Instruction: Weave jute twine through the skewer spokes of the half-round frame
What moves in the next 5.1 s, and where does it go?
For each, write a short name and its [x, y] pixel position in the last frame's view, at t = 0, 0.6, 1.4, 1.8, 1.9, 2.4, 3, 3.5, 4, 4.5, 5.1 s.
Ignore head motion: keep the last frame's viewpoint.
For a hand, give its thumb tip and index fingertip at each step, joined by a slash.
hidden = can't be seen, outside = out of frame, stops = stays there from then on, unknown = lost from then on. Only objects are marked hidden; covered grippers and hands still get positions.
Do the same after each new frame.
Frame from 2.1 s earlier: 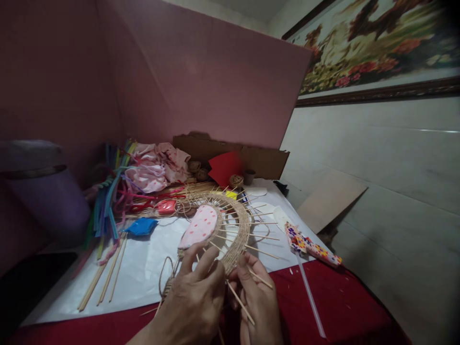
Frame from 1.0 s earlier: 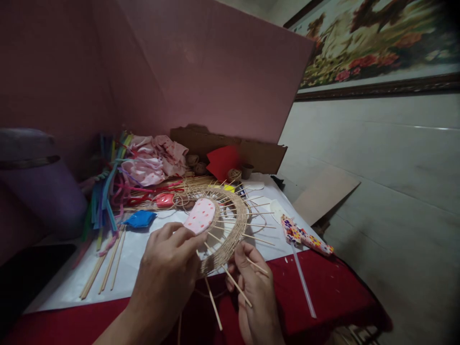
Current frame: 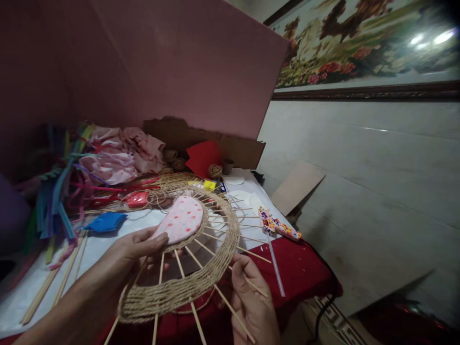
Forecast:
half-round skewer frame with woven jute and pink dotted center: [193, 240] [193, 231] [186, 231] [187, 232] [187, 231] [186, 230] [186, 227] [189, 229] [191, 233] stops
left hand: [176, 240]/[177, 224] [170, 234]/[170, 214] [159, 231]/[168, 212] [160, 228]/[168, 212] [160, 229]/[168, 211] [162, 229]/[170, 210] [161, 226]/[168, 211] [166, 229]/[171, 215] [183, 243]/[184, 237] [197, 260]/[197, 266] [199, 267]/[199, 277]
right hand: [236, 262]/[228, 256] [240, 266]/[226, 260] [209, 266]/[204, 246] [207, 270]/[208, 255] [208, 269]/[208, 257] [210, 265]/[207, 263] [219, 262]/[209, 270] [220, 268]/[207, 261] [214, 271]/[203, 264] [209, 273]/[201, 265] [209, 271]/[203, 265]

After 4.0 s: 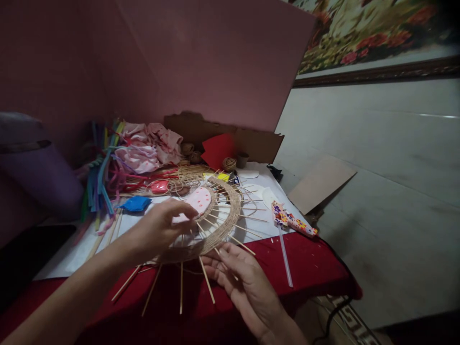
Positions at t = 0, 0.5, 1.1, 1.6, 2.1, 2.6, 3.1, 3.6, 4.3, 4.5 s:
left hand: [196, 224]/[197, 219] [208, 241]/[207, 245] [209, 246]/[209, 254] [206, 243]/[206, 253] [190, 230]/[193, 235] [207, 243]/[208, 250] [211, 244]/[207, 255] [209, 247]/[208, 259] [205, 249]/[207, 257] [206, 249]/[209, 254]
right hand: [222, 249]/[212, 243] [218, 250]/[211, 244] [217, 249]/[213, 244] [216, 250]/[212, 247] [219, 250]/[211, 241] [217, 249]/[211, 245] [218, 247]/[213, 246] [217, 248]/[211, 238] [214, 247]/[209, 233] [215, 246]/[210, 233]

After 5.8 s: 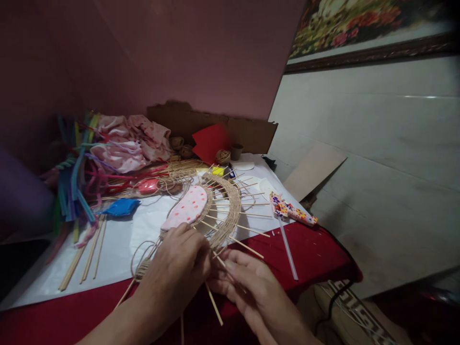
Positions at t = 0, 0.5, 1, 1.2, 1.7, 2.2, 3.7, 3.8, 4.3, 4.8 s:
floral hot glue gun with glue stick: [285, 209] [285, 209] [288, 208] [285, 210] [288, 206] [290, 204] [257, 249] [254, 247] [247, 241] [247, 242]
right hand: [226, 262]/[215, 255] [307, 221]/[302, 208] [294, 217]/[298, 212] [297, 222]/[297, 213] [297, 222]/[293, 203] [299, 217]/[294, 205] [254, 268]/[277, 291] [251, 266]/[273, 288] [247, 260]/[275, 295] [247, 261]/[278, 296]

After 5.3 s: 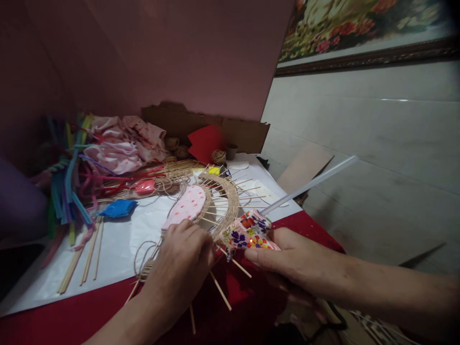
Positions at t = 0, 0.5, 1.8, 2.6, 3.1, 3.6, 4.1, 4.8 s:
floral hot glue gun with glue stick: [248, 234] [249, 234] [324, 163] [277, 203] stops
left hand: [207, 241]/[210, 252] [207, 241]/[210, 253] [206, 240]/[210, 252] [204, 239]/[208, 251] [203, 240]/[209, 248] [208, 239]/[210, 252] [210, 239]/[213, 249] [218, 252]/[213, 263]
right hand: [246, 252]/[274, 275] [247, 252]/[273, 275] [314, 176]/[321, 207] [288, 206]/[283, 193] [249, 254]/[241, 249] [226, 238]/[221, 255] [224, 238]/[229, 251] [222, 235]/[226, 252]

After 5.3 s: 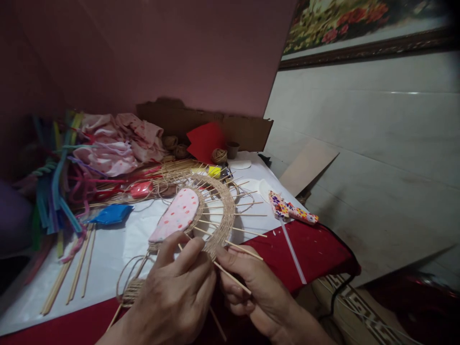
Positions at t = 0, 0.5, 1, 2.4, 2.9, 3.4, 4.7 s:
left hand: [217, 273]/[213, 288] [213, 266]/[215, 274] [211, 260]/[219, 269] [214, 254]/[214, 263] [213, 253]/[214, 263] [208, 259]/[219, 267] [214, 263]/[214, 278]
right hand: [217, 242]/[220, 262] [218, 249]/[219, 255] [222, 248]/[219, 259] [222, 247]/[220, 257] [221, 247]/[218, 257] [223, 246]/[220, 256] [224, 246]/[232, 265]

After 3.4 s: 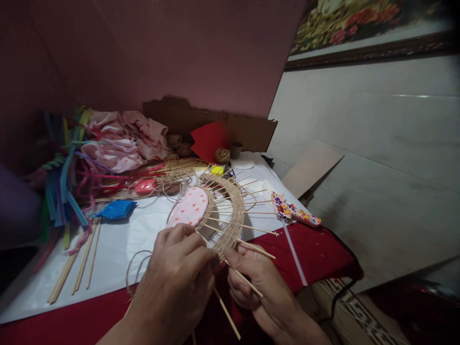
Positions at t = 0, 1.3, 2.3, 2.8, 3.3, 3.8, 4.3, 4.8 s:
left hand: [210, 256]/[221, 264] [216, 260]/[216, 275] [223, 258]/[222, 275] [224, 260]/[227, 274] [220, 258]/[223, 274] [216, 257]/[220, 274] stops
right hand: [225, 244]/[223, 254] [226, 244]/[234, 263] [233, 237]/[238, 270] [229, 243]/[232, 261] [230, 245]/[233, 263] [230, 245]/[232, 263] [227, 254]/[235, 262] [228, 257]/[237, 265]

